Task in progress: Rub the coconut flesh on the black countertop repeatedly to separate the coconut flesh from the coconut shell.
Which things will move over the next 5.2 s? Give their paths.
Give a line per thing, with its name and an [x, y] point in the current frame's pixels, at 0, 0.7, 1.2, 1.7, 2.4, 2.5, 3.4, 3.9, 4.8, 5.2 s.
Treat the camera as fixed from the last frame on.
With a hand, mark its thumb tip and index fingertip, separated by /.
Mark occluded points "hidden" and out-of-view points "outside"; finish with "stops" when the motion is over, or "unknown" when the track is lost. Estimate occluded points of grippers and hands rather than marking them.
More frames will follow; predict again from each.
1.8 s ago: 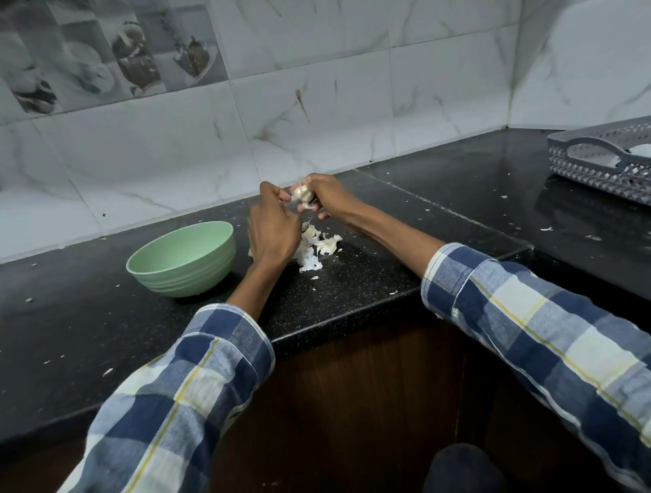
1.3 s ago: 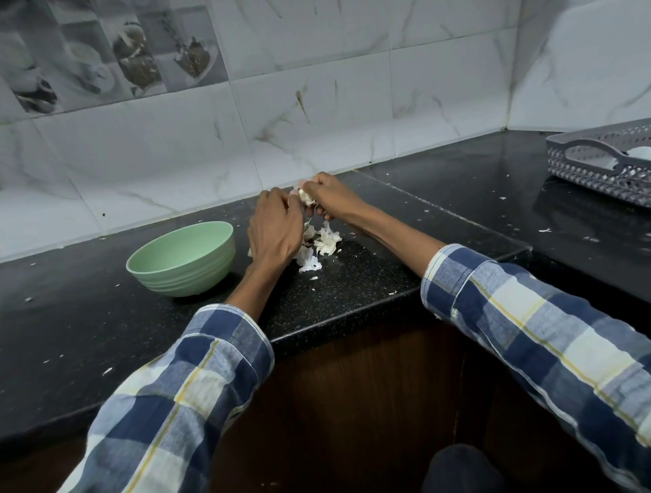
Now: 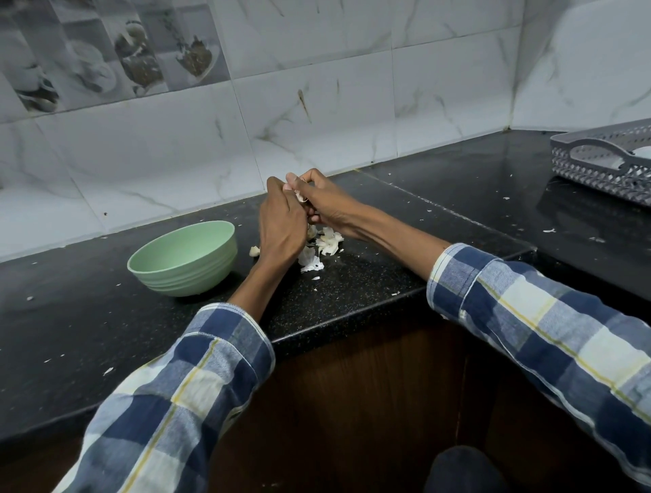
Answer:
white garlic bulb: [300, 195] [295, 197] [297, 200] [295, 202] [295, 205] [295, 205] [310, 205] [307, 195] [295, 195] [295, 199]
left hand: [284, 183]/[289, 195] [280, 181]/[282, 193] [282, 181]/[283, 191] [277, 195]/[286, 202] [282, 196]/[286, 202] [281, 197]/[285, 202] [287, 203]/[290, 213] [290, 191]/[297, 207] [278, 177]/[294, 200] [274, 181]/[288, 200]
right hand: [286, 174]/[298, 188] [286, 169]/[296, 189] [290, 176]/[299, 191] [301, 193]/[301, 196] [286, 189]/[299, 200] [285, 189]/[297, 200] [308, 194]/[313, 200] [310, 186]/[310, 189] [290, 173]/[278, 188] [286, 179]/[275, 201]

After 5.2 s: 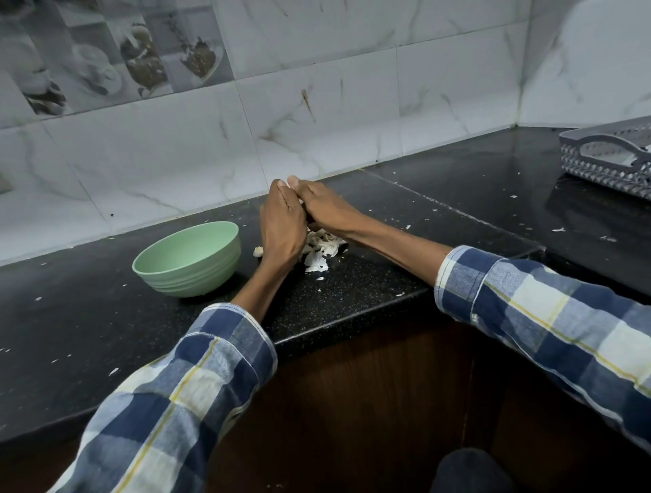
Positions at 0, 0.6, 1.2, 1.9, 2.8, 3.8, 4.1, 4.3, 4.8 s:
left hand: [278, 181]/[292, 201] [285, 187]/[292, 205] [283, 187]/[287, 205] [283, 183]/[296, 201] [286, 194]/[291, 200] [277, 181]/[290, 201] [278, 183]/[289, 204] [283, 184]/[290, 202] [284, 182]/[290, 201]
right hand: [289, 180]/[279, 201] [298, 184]/[292, 188] [294, 183]/[287, 203] [300, 182]/[310, 208] [295, 193]/[305, 208] [288, 183]/[281, 198] [291, 187]/[304, 210] [293, 192]/[302, 213] [302, 203]/[313, 213]

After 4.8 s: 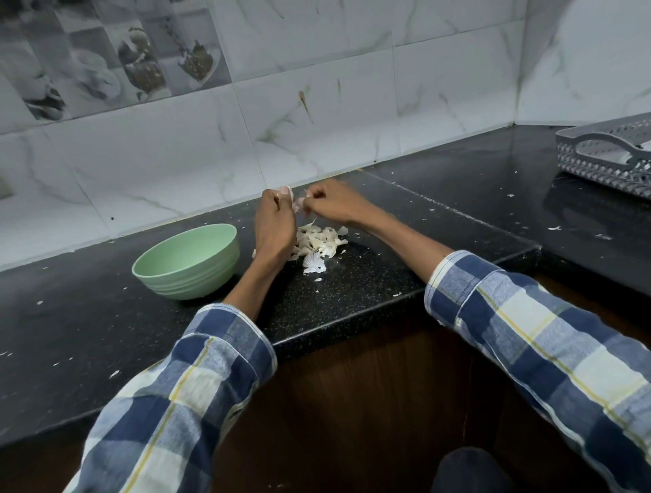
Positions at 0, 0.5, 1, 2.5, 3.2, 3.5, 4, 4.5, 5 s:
left hand: [282, 184]/[288, 203] [292, 179]/[289, 200] [290, 188]/[290, 207] [286, 189]/[292, 202] [289, 200]/[287, 187] [283, 185]/[297, 199] [284, 180]/[292, 203] [291, 182]/[296, 200] [294, 197]/[296, 194]
right hand: [300, 204]/[311, 214] [292, 205]/[298, 203] [295, 200]/[299, 201] [315, 201]/[295, 192] [302, 192]/[303, 205] [294, 194]/[297, 195] [299, 182]/[302, 203] [305, 177]/[305, 199] [310, 180]/[309, 202]

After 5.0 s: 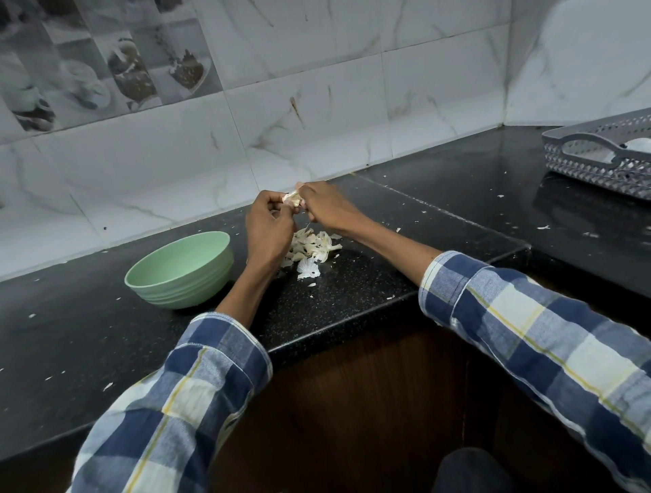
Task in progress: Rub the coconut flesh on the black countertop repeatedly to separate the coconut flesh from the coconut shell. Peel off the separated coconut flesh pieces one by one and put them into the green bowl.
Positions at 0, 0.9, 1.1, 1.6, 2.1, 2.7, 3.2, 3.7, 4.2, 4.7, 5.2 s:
left hand: [286, 203]/[288, 200] [289, 197]/[292, 213] [291, 197]/[293, 213] [289, 205]/[300, 216] [284, 208]/[300, 214] [295, 201]/[296, 211] [291, 215]/[301, 208] [290, 199]/[292, 213] [270, 206]/[280, 213] [287, 213]/[305, 228] [254, 211]/[280, 227]
right hand: [302, 185]/[302, 208] [303, 185]/[307, 206] [308, 181]/[310, 203] [312, 184]/[315, 209] [312, 188]/[315, 211] [301, 186]/[305, 214] [316, 186]/[319, 208] [300, 195]/[304, 217] [299, 198]/[309, 212] [341, 197]/[348, 211] [299, 245]/[298, 241]

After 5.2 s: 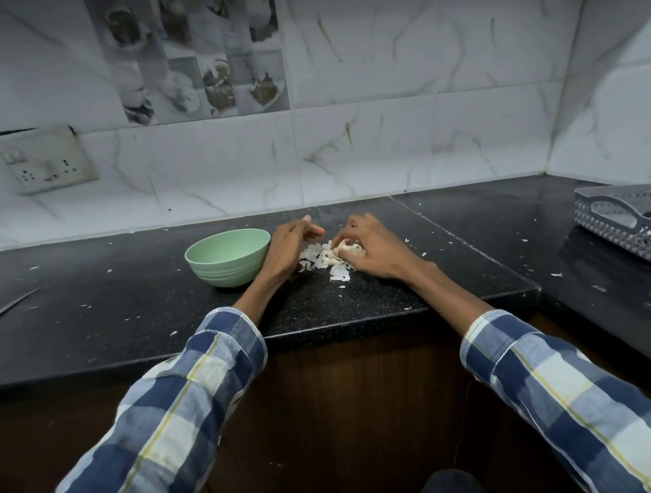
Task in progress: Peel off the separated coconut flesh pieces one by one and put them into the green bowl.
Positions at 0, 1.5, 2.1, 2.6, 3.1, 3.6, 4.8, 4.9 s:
small garlic clove: hidden [326, 225] [330, 230] [328, 230] [347, 210] [383, 241] [326, 218] [327, 217]
left hand: [304, 217]/[322, 234] [332, 224]/[329, 227] [327, 231]/[327, 242] [327, 228]/[326, 241] [330, 233]/[328, 241] [328, 235]/[327, 243] [327, 222]/[323, 226] [326, 224]/[324, 227]
right hand: [336, 252]/[335, 249] [327, 225]/[332, 225] [331, 232]/[335, 232] [329, 235]/[328, 231] [344, 219]/[354, 215] [383, 249]/[392, 244] [327, 222]/[330, 220] [326, 219]/[330, 223]

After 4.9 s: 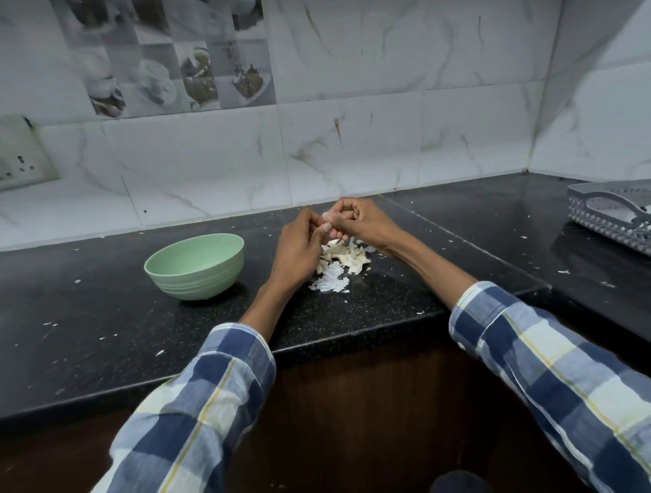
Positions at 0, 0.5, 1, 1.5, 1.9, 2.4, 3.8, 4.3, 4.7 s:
small garlic clove: [327, 218] [321, 226] [320, 223] [320, 221] [321, 224] [319, 225] stops
left hand: [326, 224]/[323, 228] [319, 221]/[318, 221] [327, 225]/[312, 210] [319, 223]/[313, 220] [318, 222]/[315, 224] [310, 219]/[315, 229] [315, 209]/[319, 232] [312, 211]/[314, 235] [312, 210]/[319, 226]
right hand: [326, 220]/[329, 223] [323, 230]/[325, 226] [326, 222]/[326, 223] [328, 226]/[328, 219] [323, 230]/[326, 220] [321, 231]/[324, 223] [321, 232]/[326, 229] [318, 231]/[323, 227] [324, 225]/[320, 221]

